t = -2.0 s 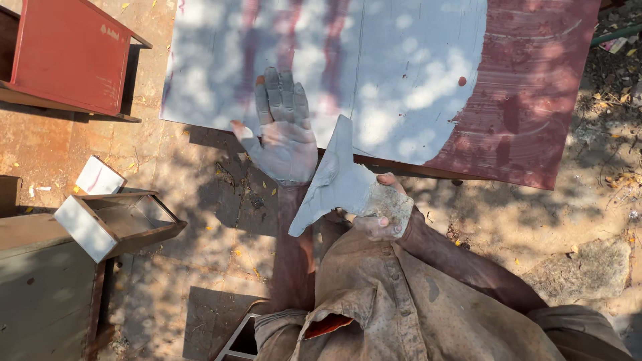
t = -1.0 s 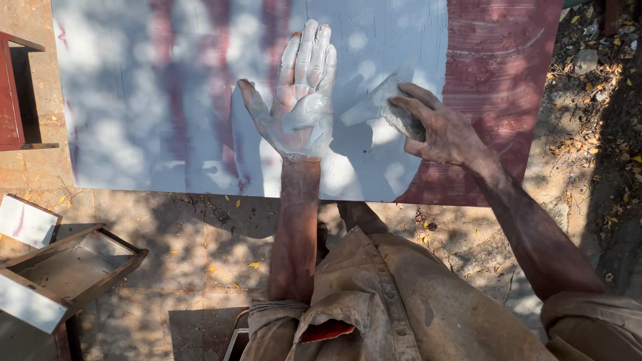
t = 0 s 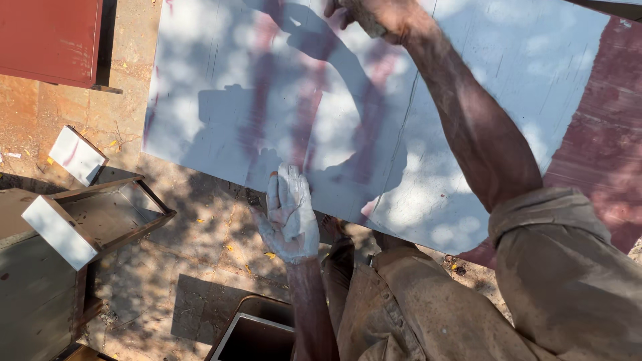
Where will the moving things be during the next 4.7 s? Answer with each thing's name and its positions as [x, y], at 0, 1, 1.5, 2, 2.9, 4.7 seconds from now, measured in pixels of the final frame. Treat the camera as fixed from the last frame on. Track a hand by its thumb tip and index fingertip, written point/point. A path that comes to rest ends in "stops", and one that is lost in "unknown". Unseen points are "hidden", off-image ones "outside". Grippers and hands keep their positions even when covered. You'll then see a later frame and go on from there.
wide putty scraper: [363, 14] hidden hidden [434, 85] [433, 294] [415, 183]
left hand: [249, 207]/[277, 171] [279, 252]/[315, 234] [289, 255]/[324, 238] [281, 248]/[320, 232] [356, 214]/[392, 207] [280, 256]/[296, 243]

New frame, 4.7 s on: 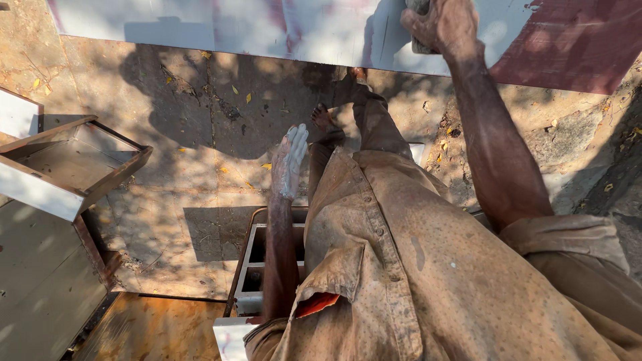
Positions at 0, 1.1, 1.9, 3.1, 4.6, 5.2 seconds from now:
wide putty scraper: [419, 10] [439, 61] [417, 7] [451, 60] hidden hidden
left hand: [282, 140]/[294, 127] [283, 9]/outside [261, 126]/[295, 105] [288, 5]/outside [409, 44]/[422, 34] [400, 81]/[407, 65]
right hand: [406, 35]/outside [427, 91]/[442, 45] [406, 22]/outside [443, 106]/[455, 49] outside unknown

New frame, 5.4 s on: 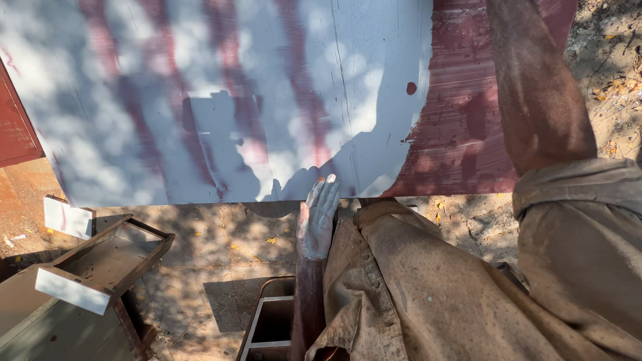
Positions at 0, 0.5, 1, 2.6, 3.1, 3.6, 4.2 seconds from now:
wide putty scraper: hidden [434, 120] [393, 186] hidden hidden [376, 79] [408, 250]
left hand: [301, 203]/[321, 179] [284, 211]/[309, 188] [283, 210]/[307, 194] [263, 241]/[286, 218] [263, 246]/[286, 224] [253, 231]/[279, 208] [315, 182]/[352, 171]

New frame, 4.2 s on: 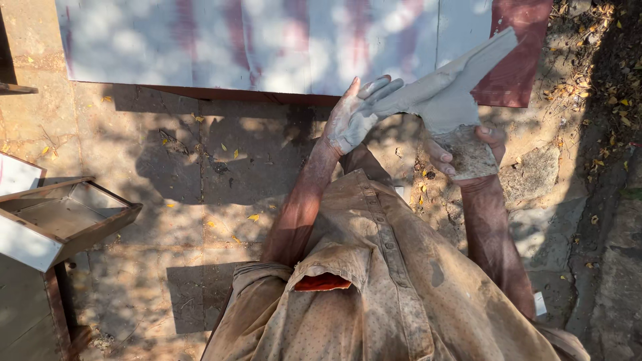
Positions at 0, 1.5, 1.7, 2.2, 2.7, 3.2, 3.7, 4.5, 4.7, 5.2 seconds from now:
wide putty scraper: [451, 108] [361, 120] [378, 130] [423, 47] [397, 26] [393, 86] [383, 119] [397, 16] [392, 22] [390, 72]
left hand: [347, 83]/[378, 82] outside [306, 17]/[369, 22] [272, 114]/[302, 106] [269, 153]/[295, 144] [276, 138]/[303, 130] [331, 91]/[360, 94] [265, 115]/[298, 101] [258, 152]/[287, 140] [257, 141]/[288, 128]
right hand: [473, 131]/[438, 109] [396, 119]/[371, 125] [409, 120]/[373, 119] [426, 77]/[427, 51] [390, 34]/[399, 24] [381, 114]/[396, 82] [374, 155]/[390, 121] [389, 42]/[399, 9] [383, 35]/[395, 10] [382, 92]/[392, 69]

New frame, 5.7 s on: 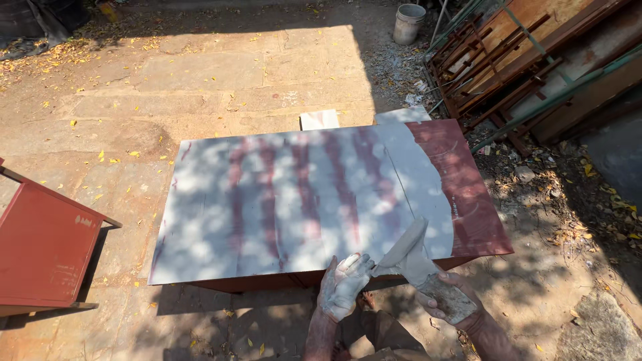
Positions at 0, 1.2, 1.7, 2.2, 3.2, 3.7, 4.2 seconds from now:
wide putty scraper: [419, 267] [430, 258] [409, 282] [409, 257] [438, 159] [434, 161] [431, 163]
left hand: [357, 278]/[361, 259] [304, 236]/[344, 221] [326, 231]/[377, 240] [387, 186]/[415, 193] [359, 223]/[375, 223] [369, 261]/[383, 259] [367, 251]/[380, 247]
right hand: [438, 273]/[413, 270] [439, 275]/[421, 261] [421, 288]/[400, 273] [430, 248]/[401, 245] [440, 163]/[434, 153] unknown

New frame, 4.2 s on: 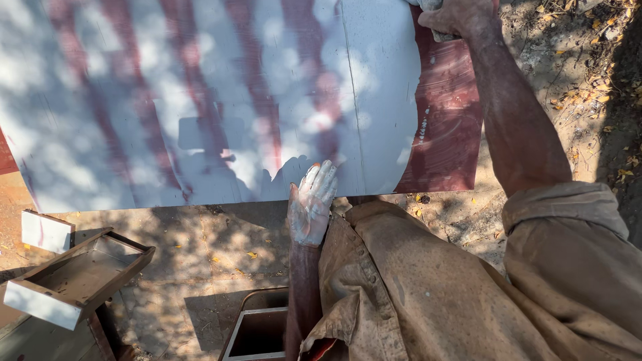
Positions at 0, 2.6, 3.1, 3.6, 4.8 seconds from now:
wide putty scraper: [433, 8] hidden hidden [404, 126] [345, 203]
left hand: [291, 183]/[317, 164] [258, 230]/[283, 206] [261, 231]/[286, 208] [252, 214]/[283, 190] [223, 196]/[271, 149]

